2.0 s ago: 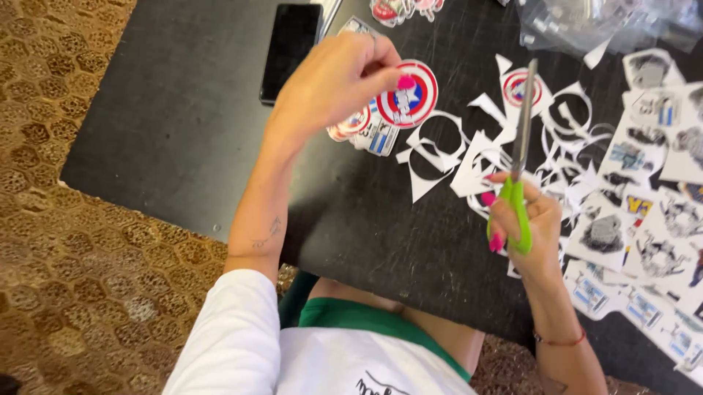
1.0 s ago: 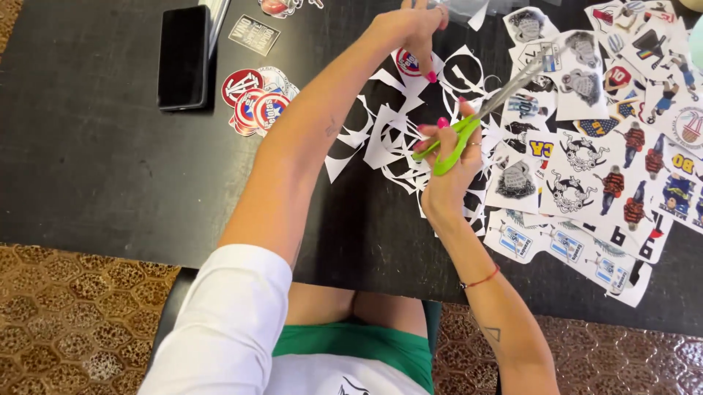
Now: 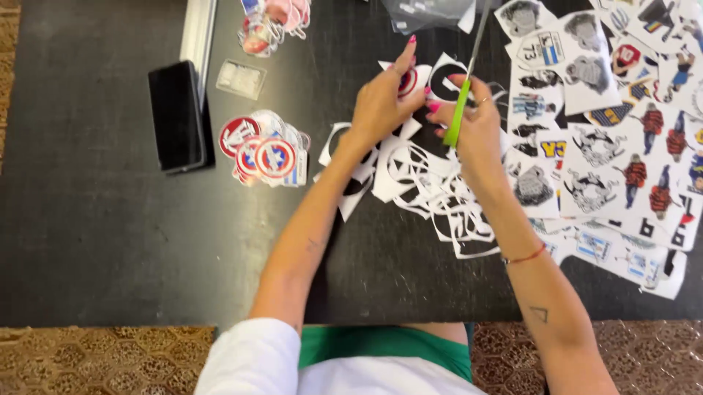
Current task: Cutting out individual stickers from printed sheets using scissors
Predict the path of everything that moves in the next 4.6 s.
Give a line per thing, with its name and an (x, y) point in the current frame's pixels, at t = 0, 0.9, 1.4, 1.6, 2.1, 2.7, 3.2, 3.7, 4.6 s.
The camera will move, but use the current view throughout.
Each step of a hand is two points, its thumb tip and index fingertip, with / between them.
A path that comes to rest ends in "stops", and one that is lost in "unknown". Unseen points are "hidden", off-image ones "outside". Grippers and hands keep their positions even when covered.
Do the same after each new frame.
green-handled scissors: (467, 82) (421, 108) (420, 131) (425, 133) (448, 128) (447, 125) (446, 123) (444, 124) (433, 128)
red shield sticker on white backing: (405, 82) (347, 83) (351, 86) (366, 106) (404, 84) (417, 88) (417, 85) (406, 79) (389, 77)
left hand: (422, 94)/(411, 37) (337, 88)/(333, 88) (324, 88)/(317, 43) (337, 108)/(335, 47) (342, 84)/(347, 47) (367, 108)/(387, 104) (369, 103)/(384, 94) (359, 103)/(369, 57) (339, 100)/(349, 44)
right hand: (434, 107)/(449, 82) (422, 145)/(401, 121) (400, 171)/(393, 149) (401, 179)/(410, 172) (412, 162)/(431, 165) (413, 161)/(420, 135) (416, 157)/(423, 149) (416, 158)/(424, 152) (407, 163)/(404, 144)

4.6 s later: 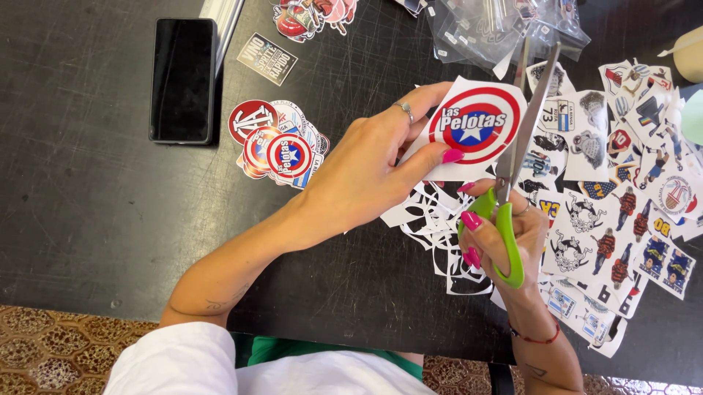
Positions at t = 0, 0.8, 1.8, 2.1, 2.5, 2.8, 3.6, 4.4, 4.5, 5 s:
green-handled scissors: (503, 188) (495, 192) (505, 191) (503, 192) (498, 191) (492, 188) (477, 191) (468, 196) (466, 196) (463, 200)
red shield sticker on white backing: (475, 125) (464, 123) (475, 147) (471, 144) (466, 141) (458, 135) (438, 138) (420, 137) (418, 136) (411, 138)
left hand: (438, 145)/(459, 87) (426, 140)/(448, 72) (431, 157)/(469, 89) (424, 149)/(463, 85) (420, 145)/(459, 84) (412, 141)/(454, 81) (391, 136)/(435, 84) (373, 128)/(419, 84) (374, 126)/(415, 86) (366, 121)/(408, 87)
right hand: (466, 215)/(464, 193) (463, 221)/(458, 200) (465, 221)/(484, 221) (463, 223)/(466, 194) (464, 224)/(461, 201) (462, 219)/(456, 197) (451, 221)/(444, 204) (444, 228)/(437, 212) (444, 230)/(436, 213) (440, 234)/(434, 215)

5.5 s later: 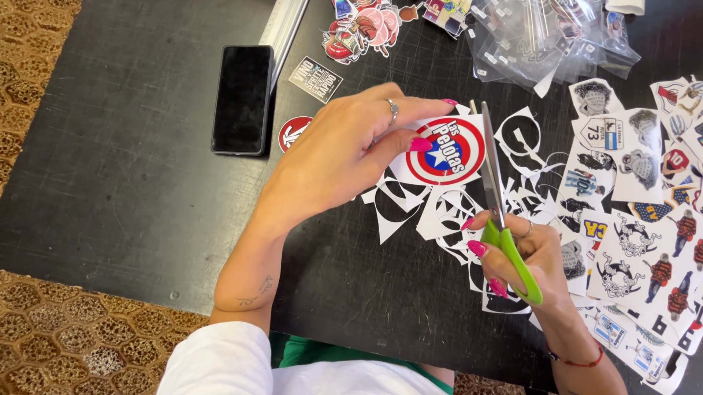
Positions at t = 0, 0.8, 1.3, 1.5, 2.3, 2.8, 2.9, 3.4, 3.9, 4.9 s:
green-handled scissors: (497, 215) (491, 219) (534, 204) (532, 205) (550, 200) (545, 198) (546, 199) (543, 202) (540, 204) (529, 208)
red shield sticker on white backing: (445, 151) (431, 153) (527, 104) (525, 129) (535, 148) (527, 145) (528, 145) (522, 143) (518, 140) (503, 131)
left hand: (409, 129)/(449, 103) (400, 128)/(437, 105) (485, 112)/(495, 111) (510, 144)/(516, 148) (514, 158)/(483, 185) (508, 154)/(504, 172) (506, 154)/(500, 177) (500, 150)/(467, 176) (497, 147)/(435, 156) (484, 129)/(435, 152)
right hand: (476, 248)/(467, 232) (472, 253)/(463, 237) (497, 232)/(494, 212) (493, 229)/(492, 206) (507, 225)/(513, 199) (507, 227)/(507, 201) (506, 227)/(507, 203) (507, 228)/(503, 210) (505, 227)/(499, 211) (496, 232)/(493, 219)

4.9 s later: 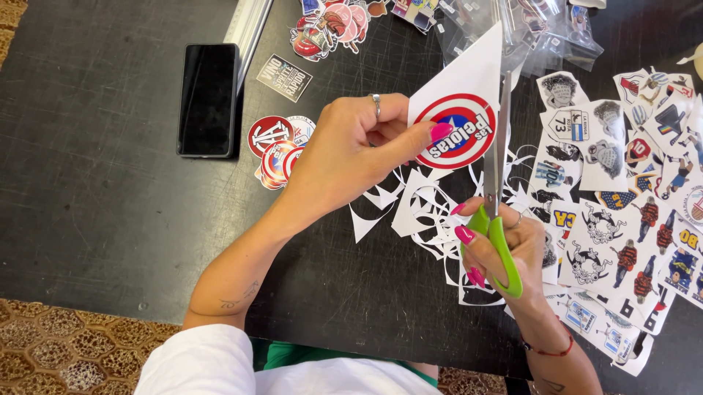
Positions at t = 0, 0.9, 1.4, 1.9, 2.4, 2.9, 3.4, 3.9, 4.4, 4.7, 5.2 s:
green-handled scissors: (492, 205) (485, 208) (495, 202) (509, 194) (511, 196) (507, 197) (505, 199) (502, 201) (499, 204) stops
red shield sticker on white backing: (454, 131) (441, 128) (469, 108) (484, 151) (486, 153) (480, 150) (476, 146) (470, 143) (464, 142) (463, 140) (458, 138)
left hand: (435, 128)/(387, 154) (425, 118)/(396, 147) (457, 124)/(464, 120) (477, 167)/(466, 192) (478, 168)/(463, 193) (471, 164)/(455, 193) (464, 162)/(442, 189) (458, 162)/(433, 184) (451, 159)/(432, 181) (448, 158)/(420, 179) (445, 156)/(406, 179)
right hand: (460, 230)/(458, 218) (456, 236)/(453, 221) (462, 228)/(459, 210) (469, 222)/(478, 211) (472, 220)/(476, 200) (472, 223)/(475, 201) (471, 225)/(470, 206) (469, 227)/(464, 209) (467, 229)/(462, 212) stops

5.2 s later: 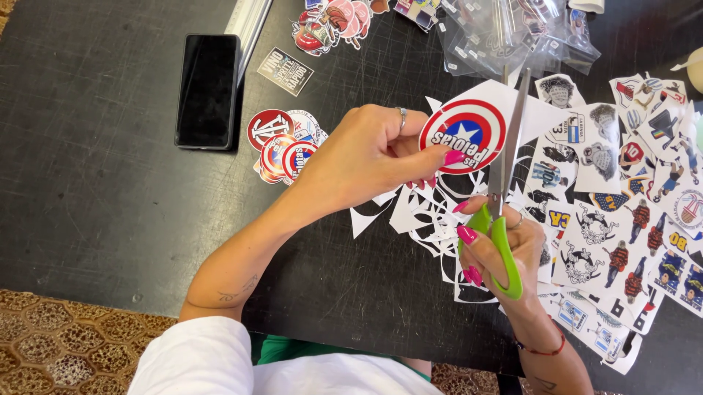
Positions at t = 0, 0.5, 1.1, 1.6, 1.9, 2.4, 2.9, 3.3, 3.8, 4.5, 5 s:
green-handled scissors: (495, 205) (492, 207) (490, 207) (487, 207) (486, 208) (505, 205) (511, 201) (509, 201) (504, 202) (499, 206) (496, 206)
red shield sticker on white backing: (462, 136) (458, 134) (452, 127) (449, 123) (446, 118) (487, 141) (486, 155) (482, 152) (477, 148) (468, 147) (462, 142)
left hand: (448, 154)/(409, 175) (440, 148)/(390, 162) (430, 142)/(410, 161) (428, 132)/(411, 154) (424, 122)/(409, 147) (464, 156)/(432, 183) (462, 168)/(434, 194) (456, 164)/(416, 184) (454, 159)/(413, 181) (442, 156)/(408, 177) (436, 148)/(414, 173)
right hand: (466, 231)/(460, 215) (465, 234)/(458, 218) (460, 232)/(456, 219) (458, 232)/(453, 219) (457, 234)/(450, 222) (464, 228)/(465, 204) (471, 223)/(474, 206) (470, 225)/(471, 200) (468, 227)/(469, 204) (464, 231)/(460, 210) (462, 231)/(460, 213)

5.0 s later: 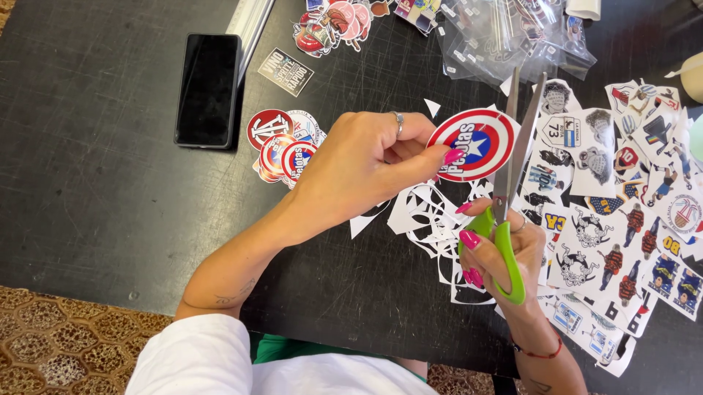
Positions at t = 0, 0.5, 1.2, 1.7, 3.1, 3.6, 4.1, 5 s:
green-handled scissors: (500, 210) (495, 212) (490, 211) (484, 214) (475, 216) (469, 211) (515, 235) (475, 350)
red shield sticker on white backing: (470, 145) (463, 143) (455, 139) (446, 136) (425, 129) (419, 127) (433, 177) (318, 166)
left hand: (443, 151)/(420, 175) (436, 146)/(410, 169) (427, 139)/(413, 163) (417, 135)/(409, 159) (404, 116)/(405, 132) (399, 115)/(403, 124) (409, 172)/(407, 177) (392, 265)/(390, 199)
right hand: (466, 234)/(464, 216) (463, 237)/(456, 219) (459, 237)/(452, 222) (452, 238)/(449, 224) (447, 241)/(442, 231) (445, 239)/(437, 227) (466, 275)/(485, 207) (455, 342)/(446, 345)

